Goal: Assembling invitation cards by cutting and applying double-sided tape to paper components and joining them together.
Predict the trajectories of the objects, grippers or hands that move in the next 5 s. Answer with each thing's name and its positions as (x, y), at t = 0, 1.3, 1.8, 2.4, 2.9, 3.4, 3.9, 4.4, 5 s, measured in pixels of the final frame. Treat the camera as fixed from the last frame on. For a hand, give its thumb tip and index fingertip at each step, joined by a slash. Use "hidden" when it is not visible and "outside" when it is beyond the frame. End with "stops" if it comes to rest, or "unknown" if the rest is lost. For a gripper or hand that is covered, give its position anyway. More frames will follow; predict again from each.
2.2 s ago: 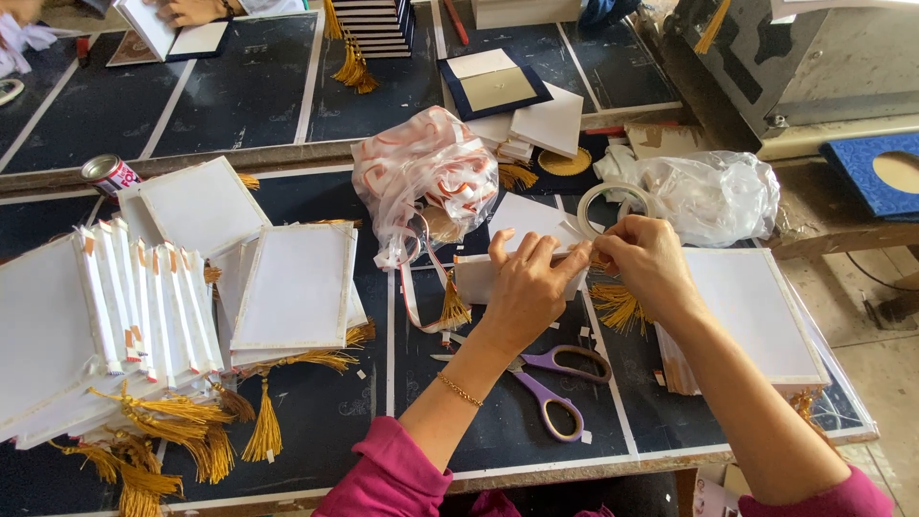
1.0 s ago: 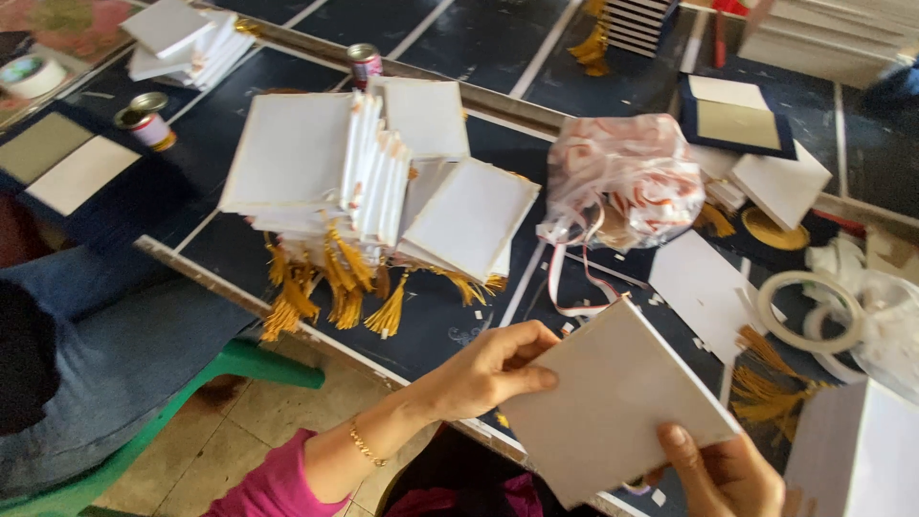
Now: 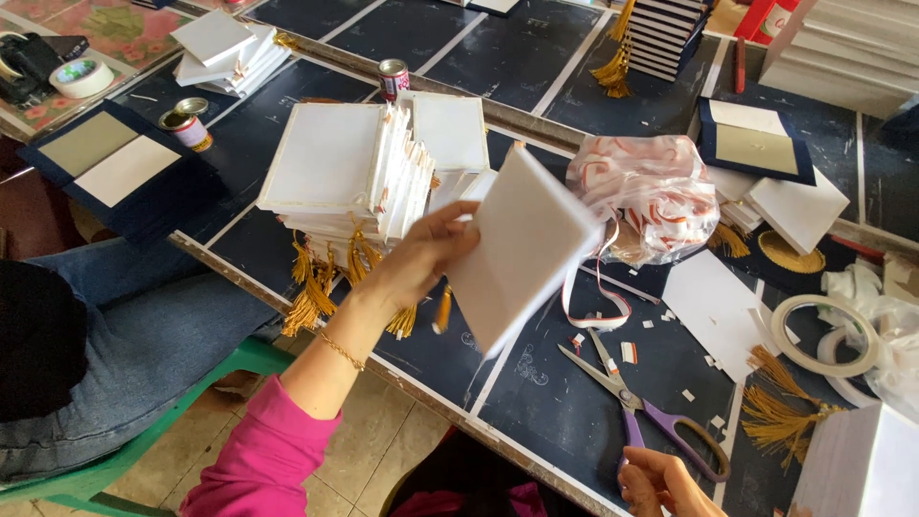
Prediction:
white booklet with gold tassel: (517, 247) (482, 215) stops
folded white sheet with green print inside: (718, 310) (718, 310) (718, 310) (726, 300) (781, 271) (831, 356) (806, 396) outside outside
left hand: (476, 234)/(492, 217) (668, 329)/(693, 322) (721, 359)/(752, 354) (703, 319)/(712, 324) (750, 255)/(740, 262) (718, 266)/(701, 278) (742, 372)/(777, 350) (715, 323)/(731, 321) (712, 338)/(733, 335)
right hand: (626, 464)/(621, 448) (645, 486)/(649, 482) outside (709, 495)/(708, 476) (760, 447)/(760, 430) (852, 427)/(841, 416) (810, 449)/(778, 425) outside outside

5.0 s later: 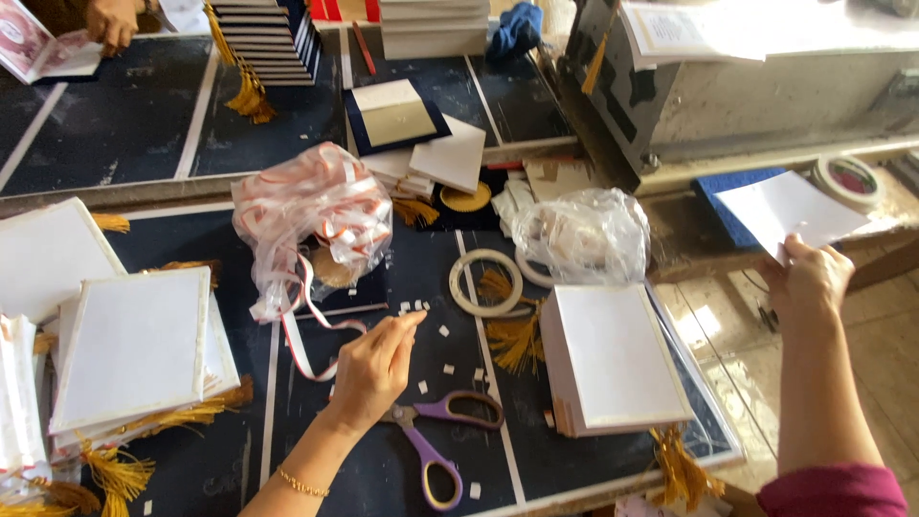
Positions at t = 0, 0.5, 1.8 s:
folded white sheet with green print inside: (790, 214) (742, 199) hidden
left hand: (412, 328)/(423, 315) (392, 317)/(406, 299) (363, 339)/(374, 330)
right hand: (775, 254)/(784, 246) (706, 268)/(702, 253) (427, 470)/(427, 415)

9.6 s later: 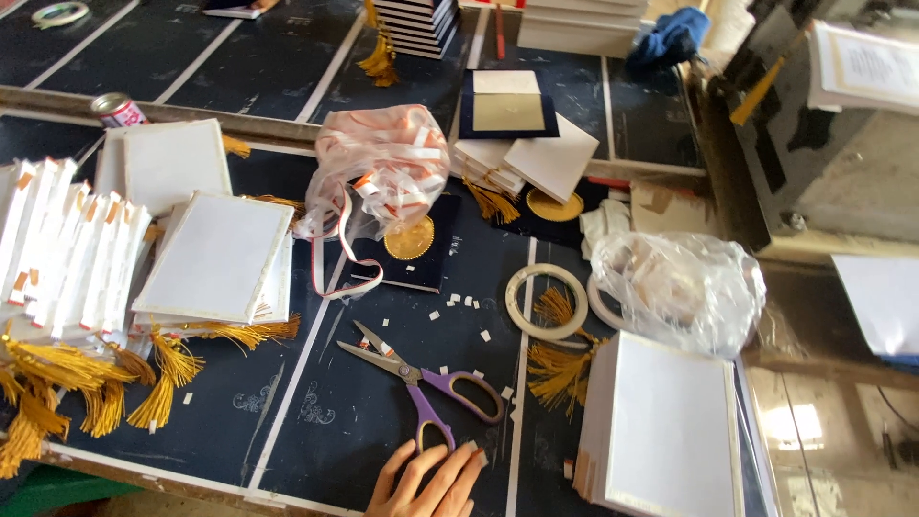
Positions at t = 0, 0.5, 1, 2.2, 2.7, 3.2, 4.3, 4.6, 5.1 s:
purple-handled scissors: (422, 383) (422, 383) (422, 383) (422, 383) (430, 451) (397, 409) (466, 352) stops
yellow-handled scissors: hidden hidden (595, 484) (547, 445) (484, 456) (456, 470) (438, 399) stops
small piece of double-sided tape: hidden hidden hidden hidden hidden hidden (413, 327) (419, 341) (419, 346)
left hand: (470, 487)/(480, 458) (483, 497)/(479, 425) (251, 471)/(297, 421) (472, 402)/(493, 408) (470, 433)/(497, 432) (475, 437)/(480, 430) (407, 328)/(415, 318) (413, 343)/(411, 337) (411, 349)/(414, 346)

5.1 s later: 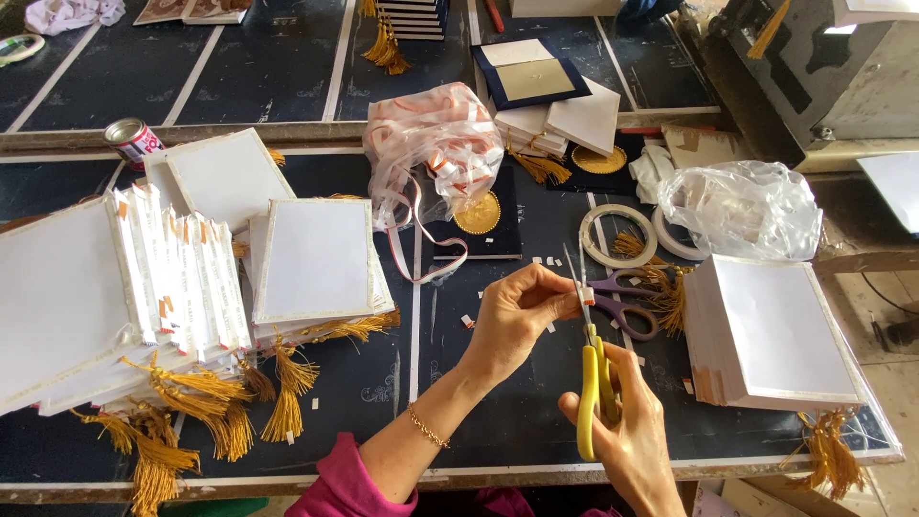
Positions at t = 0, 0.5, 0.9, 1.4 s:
right hand: (562, 393)/(587, 360) (563, 405)/(591, 375) (565, 405)/(592, 378) (580, 402)/(584, 379)

